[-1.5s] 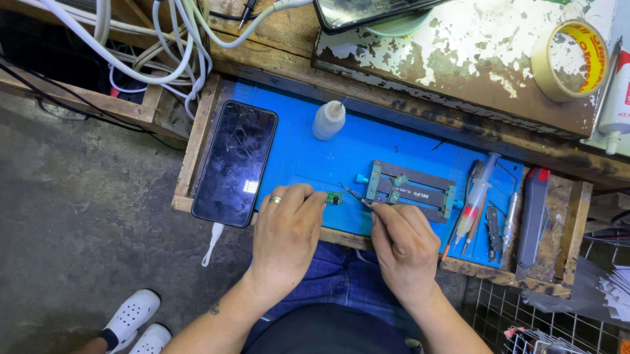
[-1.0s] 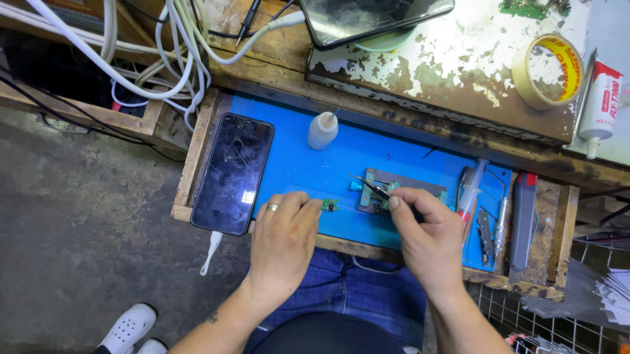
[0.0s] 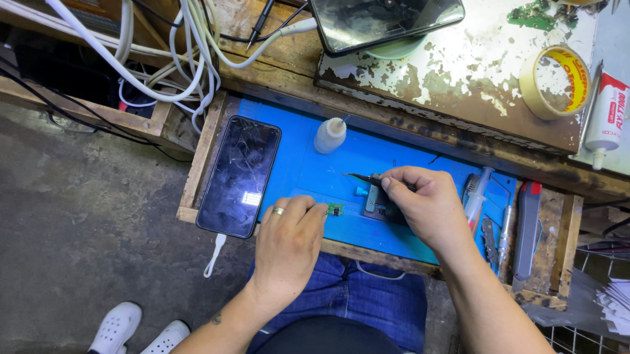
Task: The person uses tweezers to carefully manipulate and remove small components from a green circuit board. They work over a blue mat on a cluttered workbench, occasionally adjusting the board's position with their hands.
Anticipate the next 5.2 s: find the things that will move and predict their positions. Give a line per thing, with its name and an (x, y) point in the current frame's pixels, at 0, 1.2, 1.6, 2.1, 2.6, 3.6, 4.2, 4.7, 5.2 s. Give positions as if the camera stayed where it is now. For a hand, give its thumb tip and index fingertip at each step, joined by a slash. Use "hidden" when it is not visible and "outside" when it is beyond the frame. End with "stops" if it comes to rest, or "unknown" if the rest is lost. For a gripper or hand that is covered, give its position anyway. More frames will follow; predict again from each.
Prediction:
small green circuit board: (334, 209) (335, 195) stops
black curved tweezers: (374, 181) (389, 198) (392, 192) (364, 214) (358, 215) stops
left hand: (323, 220)/(324, 207) (319, 207)/(324, 199) (327, 202)/(329, 191) stops
right hand: (385, 182)/(378, 183) (397, 208)/(400, 197) (399, 200)/(401, 189) (375, 233)/(378, 217) (365, 232)/(367, 215) stops

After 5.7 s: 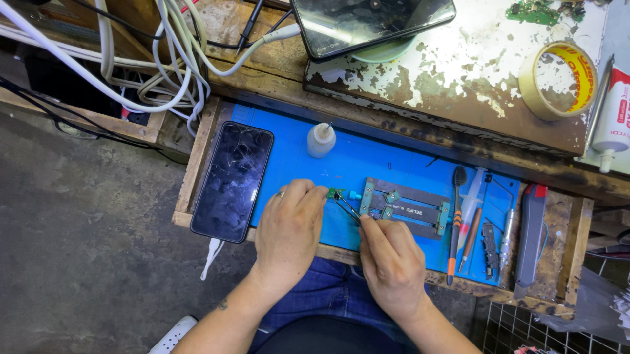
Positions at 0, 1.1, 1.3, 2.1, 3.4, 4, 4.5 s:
black curved tweezers: (354, 214) (357, 197) (357, 199) (353, 217) stops
right hand: (362, 233)/(363, 214) (364, 214)/(366, 199) (365, 216)/(368, 203) (358, 229)/(361, 216) stops

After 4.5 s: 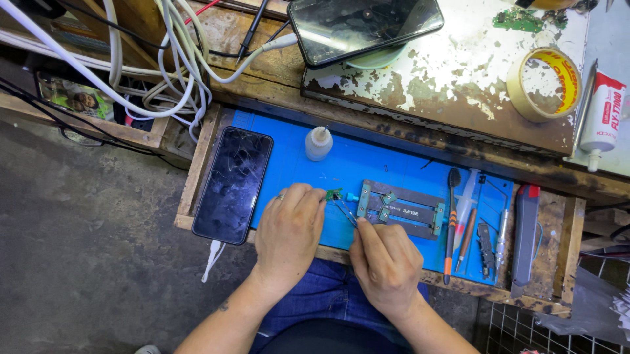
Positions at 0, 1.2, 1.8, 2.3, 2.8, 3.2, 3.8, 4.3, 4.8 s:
small green circuit board: (332, 195) (333, 195) (335, 195) (334, 196) (332, 199) (364, 216) (367, 219) (363, 217) (362, 220)
black curved tweezers: (351, 218) (355, 217) (350, 218) (349, 218) (358, 224) (403, 248) (392, 242) (387, 249) (387, 246)
left hand: (325, 205)/(322, 195) (325, 204)/(323, 194) (326, 204)/(323, 193) (325, 205)/(324, 195) (323, 208)/(322, 202) (349, 230)/(352, 216) (353, 221)/(359, 210) (349, 223)/(354, 208) (353, 229)/(353, 217)
right hand: (356, 233)/(360, 218) (360, 230)/(363, 217) (354, 233)/(357, 217) (354, 234)/(357, 218) (364, 236)/(368, 224) (411, 259)/(419, 249) (401, 260)/(407, 244) (396, 262)/(403, 250) (395, 261)/(403, 250)

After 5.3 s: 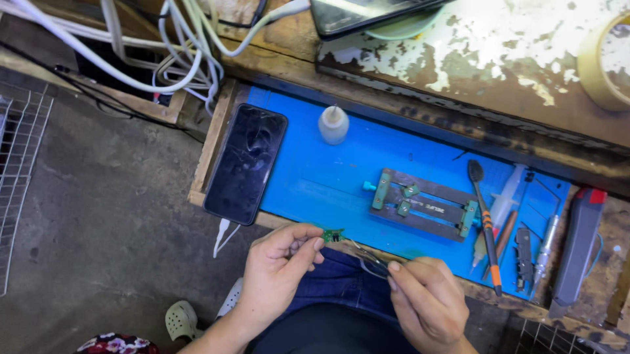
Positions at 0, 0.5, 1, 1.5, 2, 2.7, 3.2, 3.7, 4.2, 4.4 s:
black curved tweezers: (376, 261) (359, 261) stops
right hand: (391, 273)/(395, 263) (380, 276)/(375, 259) (379, 273)/(375, 257) (374, 268)/(374, 254) (372, 270)/(371, 253) (372, 267)/(373, 251) (371, 268)/(371, 252) stops

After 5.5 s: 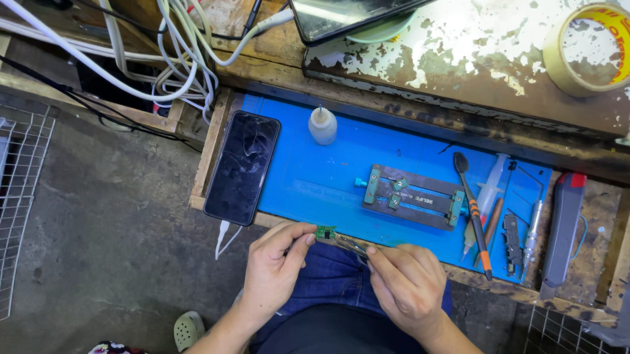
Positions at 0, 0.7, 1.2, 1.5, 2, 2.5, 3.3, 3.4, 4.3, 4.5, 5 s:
small green circuit board: (325, 233) (326, 233) (325, 235) (324, 235) (325, 236) (326, 236) (326, 232) (326, 233) (337, 221) (343, 201) (339, 176)
black curved tweezers: (357, 250) (358, 248) (355, 251) (355, 251) (355, 252) (356, 252) (360, 251) (360, 250) (400, 240) (413, 236) (408, 233)
left hand: (310, 237)/(315, 227) (311, 238)/(315, 226) (313, 238)/(318, 227) (312, 237)/(317, 227) (312, 239)/(318, 226) (312, 239)/(318, 226) (311, 235)/(317, 226) (312, 235)/(316, 226) (324, 231)/(327, 218) (329, 213)/(331, 196) (335, 186)/(332, 171)
right hand: (371, 263)/(371, 248) (373, 264)/(372, 248) (371, 263)/(370, 249) (370, 263)/(369, 249) (370, 263)/(368, 249) (370, 262)/(369, 248) (373, 263)/(373, 249) (373, 263)/(373, 249) (408, 251)/(413, 240) (421, 248)/(426, 235) (416, 245)/(418, 232)

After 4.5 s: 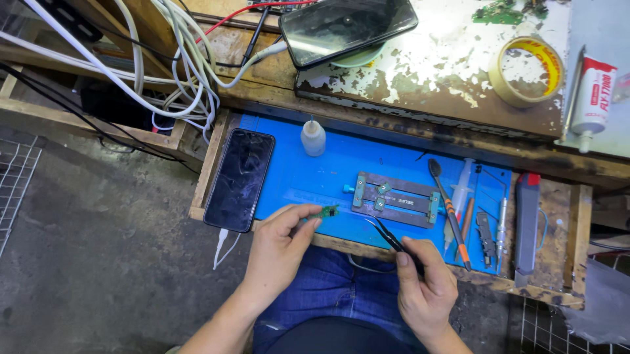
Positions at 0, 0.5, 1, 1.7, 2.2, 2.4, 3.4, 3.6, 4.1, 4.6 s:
small green circuit board: (329, 211) (324, 189) stops
black curved tweezers: (393, 241) (388, 238) (387, 238) (385, 237) (384, 236) (383, 235) (356, 199) (355, 193) (351, 198) (350, 198)
left hand: (316, 223)/(318, 208) (321, 199)/(318, 186) (319, 198)/(317, 183) (318, 195)/(317, 185) (318, 196)/(317, 186) (318, 197)/(317, 187) (315, 196)/(317, 186) stops
right hand: (401, 252)/(403, 239) (395, 248)/(397, 237) (394, 249)/(397, 238) (393, 248)/(394, 237) (392, 247)/(392, 235) (392, 246)/(392, 235) (372, 215)/(365, 199) (374, 214)/(363, 198) (369, 218)/(357, 202) (368, 217)/(357, 201)

